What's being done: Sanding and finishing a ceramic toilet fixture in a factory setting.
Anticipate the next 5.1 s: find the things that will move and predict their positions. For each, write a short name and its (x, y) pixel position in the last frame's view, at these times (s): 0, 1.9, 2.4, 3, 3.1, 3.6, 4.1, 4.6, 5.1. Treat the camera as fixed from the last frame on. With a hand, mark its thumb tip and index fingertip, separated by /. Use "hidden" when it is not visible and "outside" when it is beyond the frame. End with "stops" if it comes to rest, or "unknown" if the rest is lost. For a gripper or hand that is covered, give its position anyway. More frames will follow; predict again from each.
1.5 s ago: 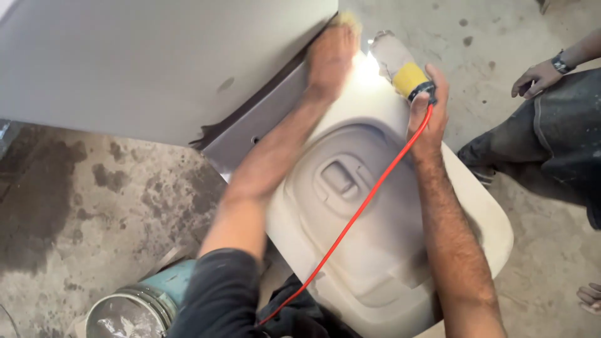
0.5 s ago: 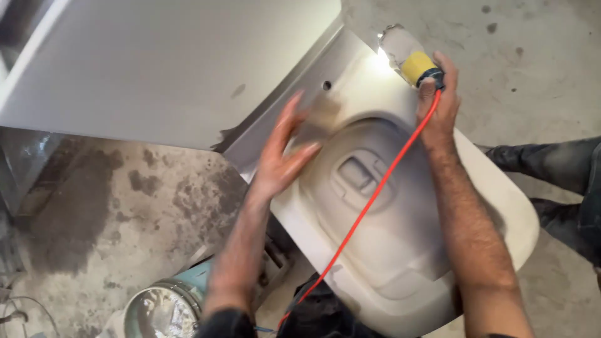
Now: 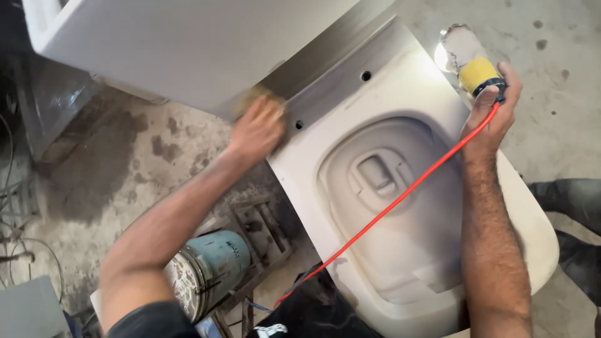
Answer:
yellow-brown sponge: (257, 105) hidden (103, 89) outside outside (132, 165) (126, 117) (277, 168) (154, 282)
yellow-taped work lamp with red cord: (472, 68) (454, 63) (440, 58) (437, 51) (433, 56) (446, 69) (426, 155) (434, 154) (465, 228)
right hand: (489, 88)/(502, 67) (470, 77)/(486, 56) (455, 73)/(466, 55) (447, 73)/(465, 49) (447, 71)/(463, 49) (469, 85)/(473, 61) (460, 185)/(455, 146) (468, 197)/(467, 157) (488, 276)/(494, 232)

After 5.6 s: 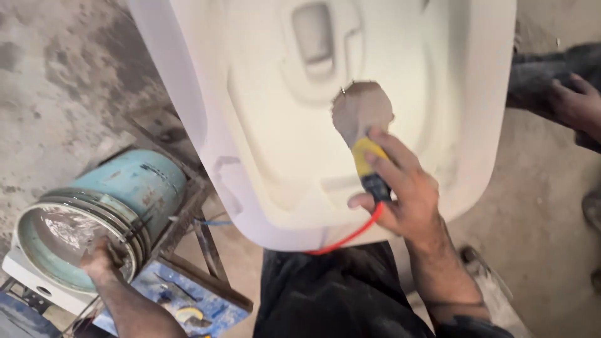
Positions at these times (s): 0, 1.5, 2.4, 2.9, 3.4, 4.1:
yellow-brown sponge: (111, 250) hidden (388, 212) (365, 228) (310, 223) (301, 230)
yellow-taped work lamp with red cord: (367, 141) (520, 156) (503, 216) (412, 186) (410, 165) (392, 160)
right hand: (348, 202)/(374, 152) (504, 219)/(562, 185) (508, 252)/(530, 205) (522, 240)/(500, 189) (478, 211)/(448, 139) (477, 200)/(436, 137)

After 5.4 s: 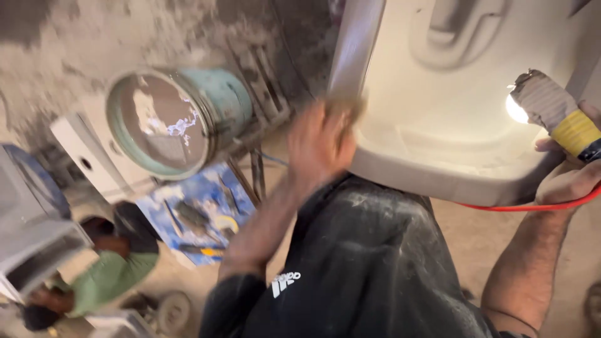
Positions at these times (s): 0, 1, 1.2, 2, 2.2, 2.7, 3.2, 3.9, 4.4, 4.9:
yellow-brown sponge: (344, 109) (193, 138) (210, 119) outside (318, 151) outside outside hidden hidden hidden
yellow-taped work lamp with red cord: (562, 118) hidden hidden (565, 136) (570, 140) (572, 162) (578, 195) (521, 119) (531, 133) (484, 125)
grey ceramic toilet with tank: (451, 19) (451, 19) (451, 19) (451, 19) (451, 19) (451, 19) (451, 19) (451, 19) (451, 19) (435, 25)
left hand: (350, 134)/(352, 111) (198, 134)/(188, 132) (193, 131)/(181, 126) outside (314, 152)/(313, 136) outside (581, 86)/outside unknown

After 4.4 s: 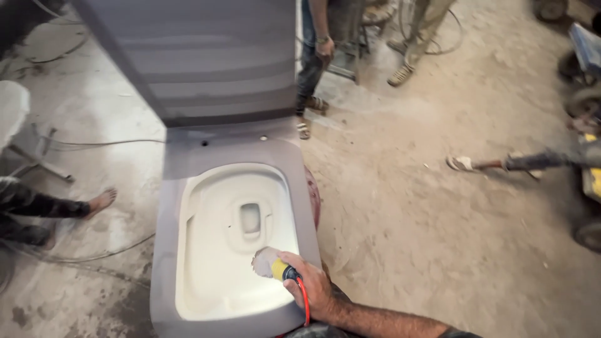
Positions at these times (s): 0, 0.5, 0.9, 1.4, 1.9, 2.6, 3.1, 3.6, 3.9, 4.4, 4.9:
yellow-brown sponge: hidden hidden (137, 335) (134, 321) outside (247, 263) outside outside outside (257, 265) (234, 236)
yellow-taped work lamp with red cord: (275, 267) (262, 281) (232, 228) (215, 265) (205, 273) (230, 243) (214, 265) (208, 270) (224, 244) (242, 231) (245, 230)
grey ceramic toilet with tank: (250, 219) (237, 244) (225, 268) stops
right hand: (284, 281)/(285, 254) (287, 275)/(269, 262) (252, 238)/(242, 216) (233, 277)/(220, 255) (229, 293)/(216, 265) (244, 274)/(243, 239) (236, 280)/(227, 246) (225, 289)/(219, 259) (242, 268)/(238, 235) (258, 260)/(258, 228) (260, 258)/(261, 226)

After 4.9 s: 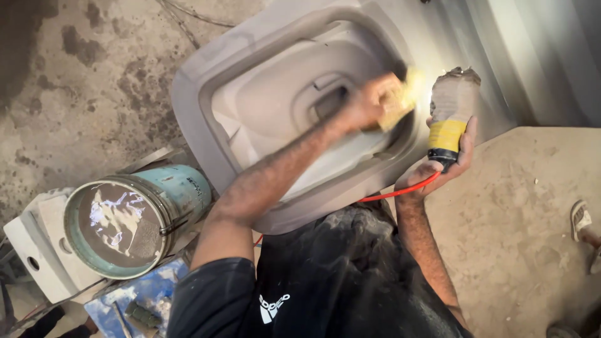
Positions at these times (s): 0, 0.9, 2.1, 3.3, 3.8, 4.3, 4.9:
yellow-brown sponge: (399, 99) (414, 72) (411, 149) hidden hidden hidden (387, 43)
yellow-taped work lamp with red cord: (451, 120) (473, 140) (481, 164) (475, 135) (472, 122) (463, 132) (463, 115)
left hand: (397, 106)/(395, 101) (411, 78)/(411, 43) (398, 168)/(406, 163) unknown
right hand: (436, 165)/(464, 134) (453, 183)/(485, 154) (457, 216)/(492, 190) (438, 158)/(478, 137) (429, 139)/(474, 118) (435, 151)/(479, 138) (439, 150)/(480, 126)

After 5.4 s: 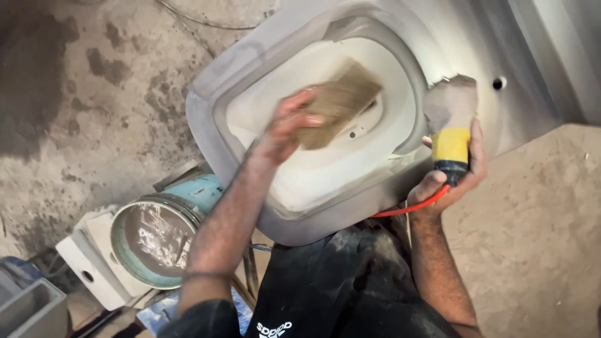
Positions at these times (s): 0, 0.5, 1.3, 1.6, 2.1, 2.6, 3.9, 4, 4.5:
yellow-brown sponge: (338, 103) (366, 47) (364, 75) (382, 67) (328, 98) (416, 125) (122, 217) (111, 198) (407, 45)
yellow-taped work lamp with red cord: (451, 130) (441, 128) (436, 128) (431, 124) (459, 106) (451, 95) (393, 139) (390, 142) (386, 167)
left hand: (311, 117)/(328, 93) (374, 55)/(353, 38) (369, 73)/(367, 64) (382, 65)/(377, 52) (311, 106)/(311, 77) (408, 129)/(419, 123) (124, 214)/(113, 208) (107, 202)/(95, 195) (387, 62)/(412, 41)
right hand: (438, 174)/(476, 136) (435, 172)/(461, 133) (433, 171)/(459, 130) (429, 167)/(455, 129) (440, 156)/(479, 116) (444, 142)/(482, 99) (378, 176)/(394, 151) (377, 180)/(391, 154) (377, 208)/(384, 185)

